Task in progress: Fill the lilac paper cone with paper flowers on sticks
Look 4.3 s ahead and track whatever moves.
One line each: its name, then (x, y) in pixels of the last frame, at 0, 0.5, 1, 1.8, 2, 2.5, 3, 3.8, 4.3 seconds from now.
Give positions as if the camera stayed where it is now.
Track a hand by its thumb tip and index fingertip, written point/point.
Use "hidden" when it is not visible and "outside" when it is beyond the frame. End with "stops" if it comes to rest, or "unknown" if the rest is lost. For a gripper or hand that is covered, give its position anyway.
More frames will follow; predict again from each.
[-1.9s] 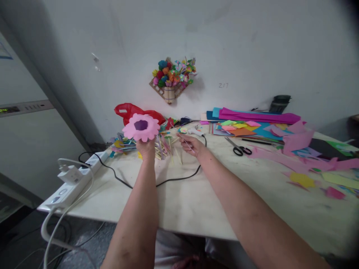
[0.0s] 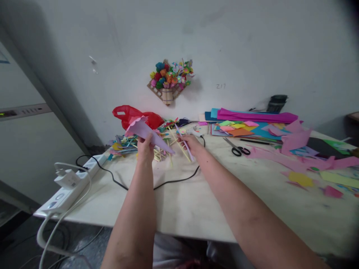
lilac paper cone with pink petal collar: (146, 133) (170, 140) (185, 148) stops
red paper flower with yellow centre on lilac stick: (173, 123) (187, 108) (166, 123) (162, 126) (167, 126) (174, 128) (177, 126) (184, 122) (187, 125)
red paper flower with green centre on yellow stick: hidden (178, 110) (157, 129) (152, 133) (155, 132) (161, 133) (166, 131) (157, 127) (146, 136)
left hand: (153, 133)/(148, 132) (169, 137)/(165, 141) (165, 131)/(164, 132) (161, 132)/(160, 135) (165, 133)/(165, 134) (171, 134)/(168, 137) (173, 134)/(172, 136) (162, 122)/(163, 128) (156, 133)/(152, 139)
right hand: (179, 138)/(178, 138) (189, 129)/(187, 129) (179, 140)/(177, 140) (180, 133)/(182, 138) (175, 136)/(177, 139) (173, 128)/(173, 132) (175, 131)/(174, 131) (182, 124)/(180, 126) (185, 124)/(182, 125)

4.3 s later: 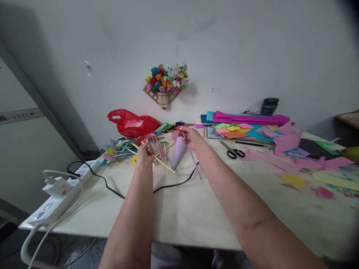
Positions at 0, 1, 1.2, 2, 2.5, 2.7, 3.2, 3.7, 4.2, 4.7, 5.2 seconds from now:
lilac paper cone with pink petal collar: (179, 149) (179, 149) (179, 149) (179, 149) (179, 149) (179, 149) (179, 149) (179, 149) (180, 147) (184, 139) (170, 132)
red paper flower with yellow centre on lilac stick: (182, 129) (178, 130) (177, 130) (171, 135) (167, 135) (166, 135) (157, 135) (158, 130) (191, 112) (212, 110) (236, 110)
red paper flower with green centre on yellow stick: (141, 140) (154, 139) (156, 139) (161, 141) (157, 142) (155, 142) (150, 142) (151, 138) (178, 114) (200, 105) (227, 103)
left hand: (151, 138)/(147, 143) (165, 138)/(171, 136) (167, 139)/(173, 136) (173, 141)/(173, 139) unknown
right hand: (180, 127)/(177, 129) (177, 130)/(174, 130) (176, 129)/(176, 130) (176, 130)/(175, 140) (193, 125)/(191, 129) (208, 118)/(205, 123) (178, 141)/(180, 143) (164, 154)/(170, 157) (180, 134)/(185, 137) (193, 126)/(195, 129) (209, 120)/(208, 123)

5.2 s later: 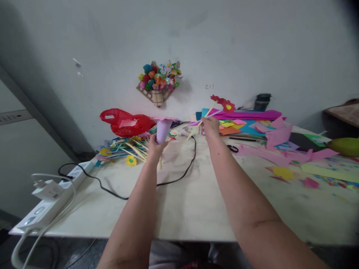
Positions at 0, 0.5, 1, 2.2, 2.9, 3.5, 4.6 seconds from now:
lilac paper cone with pink petal collar: (162, 131) (169, 135) (172, 137) (167, 134) (168, 135) (168, 135) (148, 130)
red paper flower with yellow centre on lilac stick: (228, 107) (247, 107) (237, 105) hidden (200, 110) (200, 115) (153, 99)
red paper flower with green centre on yellow stick: (219, 100) (237, 93) (231, 99) hidden (195, 111) (193, 115) (149, 105)
left hand: (168, 141)/(160, 135) (165, 146)/(161, 135) (166, 148)/(165, 138) (167, 143)/(161, 136) (169, 144)/(162, 136) (171, 143)/(163, 135) (162, 134)/(151, 134)
right hand: (202, 117)/(201, 120) (213, 108)/(214, 108) (211, 110)/(211, 110) unknown

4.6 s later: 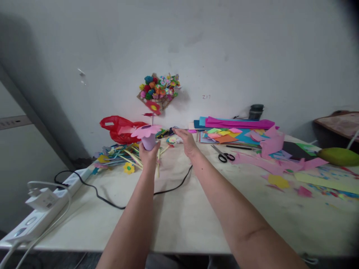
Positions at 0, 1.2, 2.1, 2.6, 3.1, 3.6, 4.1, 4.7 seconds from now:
lilac paper cone with pink petal collar: (148, 139) (170, 148) (172, 149) (172, 147) (170, 146) (168, 144) (165, 143) (166, 146)
red paper flower with yellow centre on lilac stick: (153, 108) (182, 117) (183, 118) (186, 117) (189, 114) (180, 124) (176, 127) (167, 125)
left hand: (161, 142)/(150, 142) (171, 156)/(171, 148) (175, 156)/(173, 149) (176, 157)/(172, 147) (176, 156)/(171, 145) (176, 153)/(169, 144) (173, 151)/(168, 145) (167, 152)/(168, 146)
right hand: (175, 131)/(173, 130) (181, 121)/(178, 118) (182, 123)/(179, 124) (183, 120)/(182, 123) (183, 119)/(182, 122) (176, 131)/(176, 129) (183, 135)/(173, 128) (176, 129)/(169, 113)

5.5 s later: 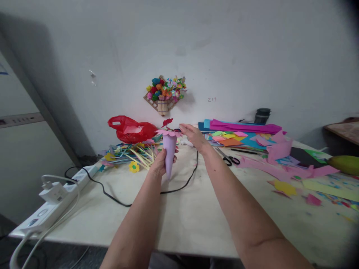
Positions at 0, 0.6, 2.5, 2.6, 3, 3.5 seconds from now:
lilac paper cone with pink petal collar: (169, 147) (157, 146) hidden (160, 154) (162, 153) (164, 152)
red paper flower with yellow centre on lilac stick: (168, 122) (138, 134) hidden (163, 152) (164, 151) (166, 149)
red paper flower with green centre on yellow stick: hidden hidden (160, 143) (160, 143) (162, 140) (166, 134)
left hand: (165, 148)/(173, 148) (164, 150)/(160, 144) unknown
right hand: (179, 126)/(177, 126) (175, 153)/(169, 142) (168, 140)/(164, 141) (168, 141)/(163, 141) (168, 142)/(163, 145) (171, 137)/(166, 136)

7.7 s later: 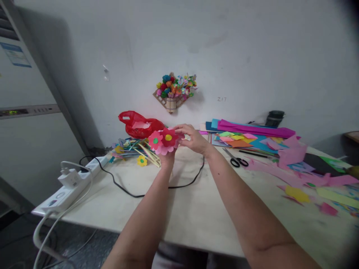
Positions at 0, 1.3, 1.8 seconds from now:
red paper flower with yellow centre on lilac stick: (169, 137) (172, 130) (168, 132)
right hand: (179, 141)/(171, 135) (172, 134)/(172, 133) (173, 132)/(171, 131)

